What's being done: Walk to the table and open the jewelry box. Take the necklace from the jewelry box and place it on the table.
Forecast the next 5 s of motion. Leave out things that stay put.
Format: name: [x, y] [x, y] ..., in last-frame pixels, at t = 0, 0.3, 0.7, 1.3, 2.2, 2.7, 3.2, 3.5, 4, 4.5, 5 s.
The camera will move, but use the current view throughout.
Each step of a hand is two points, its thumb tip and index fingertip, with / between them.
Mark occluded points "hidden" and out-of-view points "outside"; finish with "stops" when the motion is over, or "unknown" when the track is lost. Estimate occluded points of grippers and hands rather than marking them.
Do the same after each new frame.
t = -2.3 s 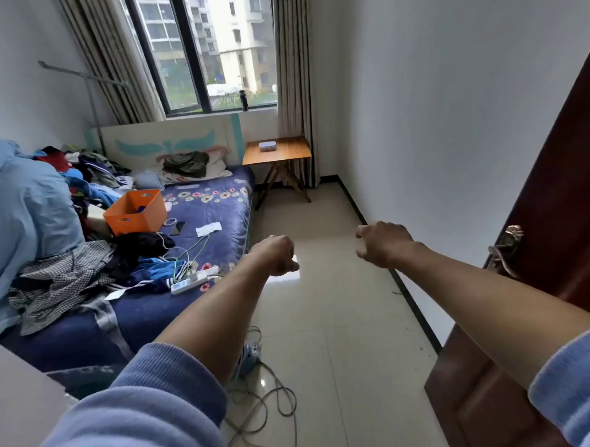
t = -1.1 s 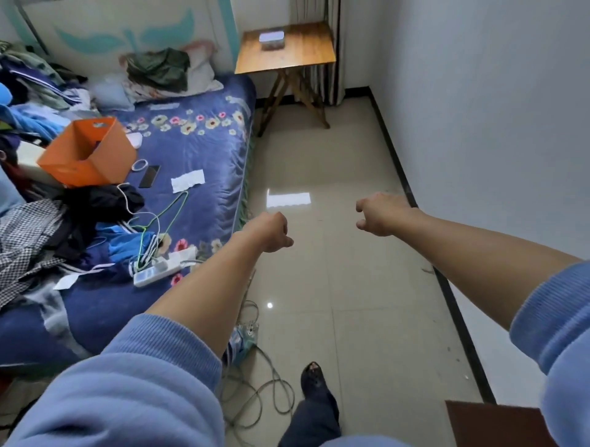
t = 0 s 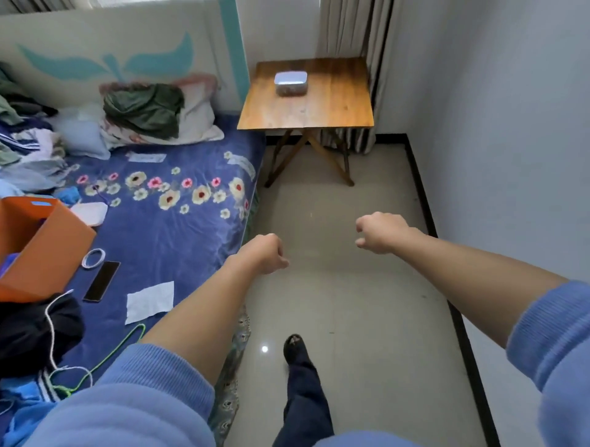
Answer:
left hand: [287, 262]/[279, 260] [265, 180]/[258, 180] [275, 129]/[270, 130] [272, 85]/[267, 88] [275, 72]/[274, 75] [276, 79]/[277, 83] [271, 74]/[274, 77] [270, 77]/[270, 82] [274, 84]/[274, 91] stops
right hand: [357, 239]/[362, 231] [326, 169]/[331, 165] [319, 124]/[323, 123] [304, 80]/[309, 81] [301, 71]/[304, 72] [302, 78]/[306, 81] [301, 74]/[303, 70] [302, 53]/[302, 58] [305, 66]/[304, 69] [302, 63]/[304, 65] [289, 83]/[289, 90]

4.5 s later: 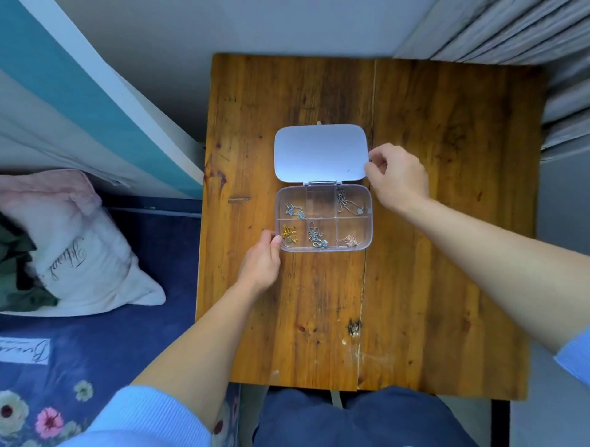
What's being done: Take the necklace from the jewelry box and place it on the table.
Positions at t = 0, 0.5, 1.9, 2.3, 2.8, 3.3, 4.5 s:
silver necklace with round pendant: [317, 237] [312, 234] [365, 264] [381, 255] [347, 268] [253, 293] [229, 324]
left hand: [278, 235]/[280, 242] [279, 233]/[279, 240] [348, 259]/[347, 253] [351, 252]/[340, 259] [295, 276]/[295, 280] [215, 251]/[208, 263] [245, 226]/[241, 228]
right hand: [369, 160]/[371, 155] [322, 242]/[320, 245] [388, 269]/[386, 265] [407, 253]/[403, 249] [402, 244]/[397, 240] [313, 314]/[312, 313] [288, 304]/[292, 316]

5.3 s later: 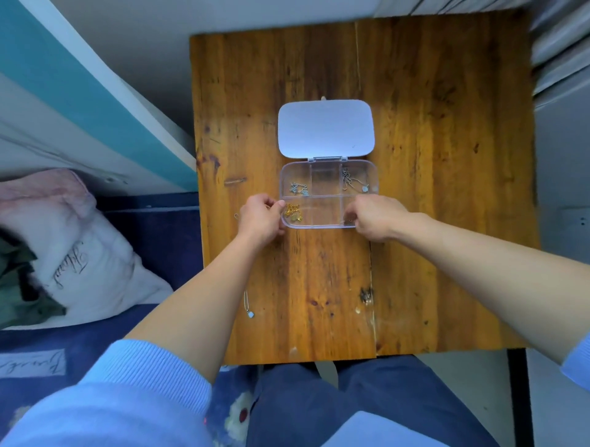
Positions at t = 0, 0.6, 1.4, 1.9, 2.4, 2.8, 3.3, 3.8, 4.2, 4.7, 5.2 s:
clear jewelry box with white lid: [327, 171] [327, 171] [327, 171] [327, 171] [327, 171] [327, 171] [332, 154] [332, 149] [340, 147] stops
rose-gold necklace with flower pendant: [355, 218] [356, 217] [362, 256] [333, 295] [352, 275] [298, 287] [290, 269] [290, 274] stops
gold necklace with red pendant: [292, 213] [292, 213] [292, 213] [292, 213] [292, 213] [292, 213] [292, 213] [292, 213] [292, 213] [300, 201] [308, 190]
left hand: [281, 200]/[279, 210] [281, 198]/[282, 210] [263, 234]/[267, 244] [286, 273]/[285, 281] [330, 295]/[321, 298] [291, 329]/[290, 333] [294, 316]/[290, 318] [281, 292]/[274, 292] [285, 190]/[285, 189] [314, 175]/[317, 183] [307, 174]/[309, 169]
right hand: [360, 218]/[344, 220] [354, 215]/[355, 220] [371, 220]/[367, 223] [349, 263]/[348, 264] [389, 231]/[386, 237] [301, 242]/[300, 245] [286, 208]/[286, 214] [327, 192]/[321, 213] [359, 187]/[348, 202] [366, 199]/[354, 218] [364, 200]/[356, 219]

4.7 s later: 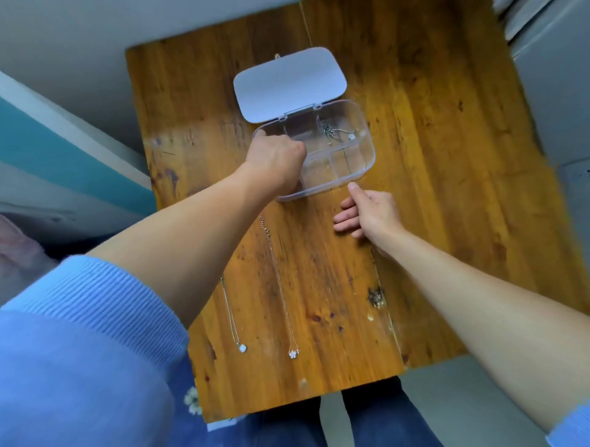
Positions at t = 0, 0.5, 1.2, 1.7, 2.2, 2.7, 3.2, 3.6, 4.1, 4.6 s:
gold necklace with red pendant: [268, 199] [280, 178] [207, 201] [272, 222] [306, 280] [310, 284] stops
silver necklace with small blue charm: [259, 191] [259, 191] [259, 191] [259, 191] [259, 191] [259, 191] [259, 191] [260, 175] [261, 157] [309, 170]
left hand: [285, 165]/[289, 171] [275, 164]/[277, 158] [185, 208]/[185, 208] [215, 209]/[219, 209] [279, 218]/[282, 213] [275, 209]/[272, 207] [259, 173]/[263, 186] [263, 179]/[264, 185] [263, 178]/[264, 184] [284, 156]/[284, 145]
right hand: [351, 182]/[342, 207] [349, 185]/[345, 209] [241, 191]/[250, 191] [334, 228]/[329, 248] [324, 339]/[336, 364] [325, 334]/[345, 349] [281, 143]/[278, 143] [277, 161]/[270, 166] [277, 154]/[280, 149] [343, 169]/[344, 165]

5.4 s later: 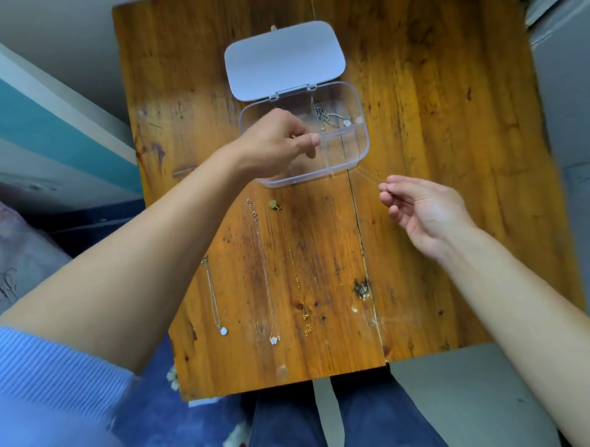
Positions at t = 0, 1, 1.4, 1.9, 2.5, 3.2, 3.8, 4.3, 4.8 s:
silver necklace with small blue charm: [350, 164] [325, 260] [328, 260] stops
silver necklace with round pendant: [329, 116] [329, 116] [329, 116] [329, 116] [329, 116] [323, 118] [375, 147] [404, 152] [366, 189]
left hand: [320, 136]/[311, 160] [307, 197]/[304, 199] [305, 198]/[300, 194] [286, 174]/[275, 183] [285, 172]/[275, 190] [285, 172]/[276, 189] [351, 154]/[354, 127] [378, 145]/[363, 154] [332, 136]/[333, 150]
right hand: [385, 188]/[385, 180] [337, 320]/[340, 324] [340, 313]/[349, 313] [340, 107]/[334, 106] [340, 125]/[346, 124] [337, 117]/[335, 117] [396, 154]/[394, 151] [431, 160]/[428, 156] [400, 244]/[395, 239]

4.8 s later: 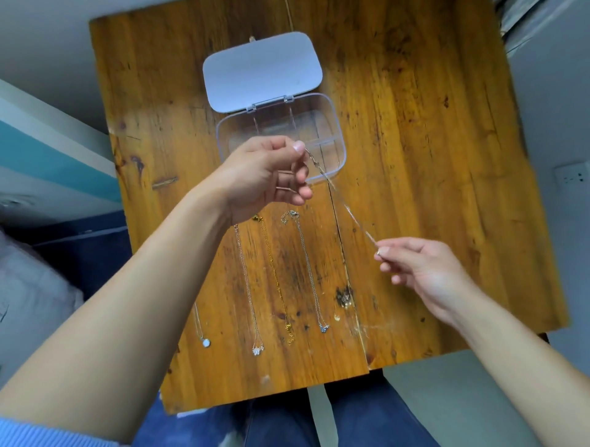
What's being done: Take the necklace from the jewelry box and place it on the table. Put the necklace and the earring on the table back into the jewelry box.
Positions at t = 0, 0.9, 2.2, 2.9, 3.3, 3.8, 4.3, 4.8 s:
rose-gold necklace with flower pendant: [248, 286] [248, 286] [248, 286] [248, 286] [228, 292] [211, 286] [203, 150] hidden
gold necklace with red pendant: [277, 281] [277, 281] [259, 242] [315, 109] [312, 123] [315, 130] stops
silver necklace with round pendant: [341, 200] [342, 270] stops
left hand: [303, 149]/[304, 164] [326, 200]/[316, 203] [256, 269]/[237, 273] [245, 273]/[243, 279] [246, 281]/[242, 288] [234, 252]/[230, 260] [190, 72]/[191, 76] [228, 108]/[228, 114]
right hand: [379, 253]/[374, 248] [346, 319]/[362, 327] [276, 253]/[277, 262] [321, 67]/[314, 70] [319, 77]/[316, 94] [334, 123]/[330, 115] [336, 125]/[338, 112] [334, 124]/[334, 112]

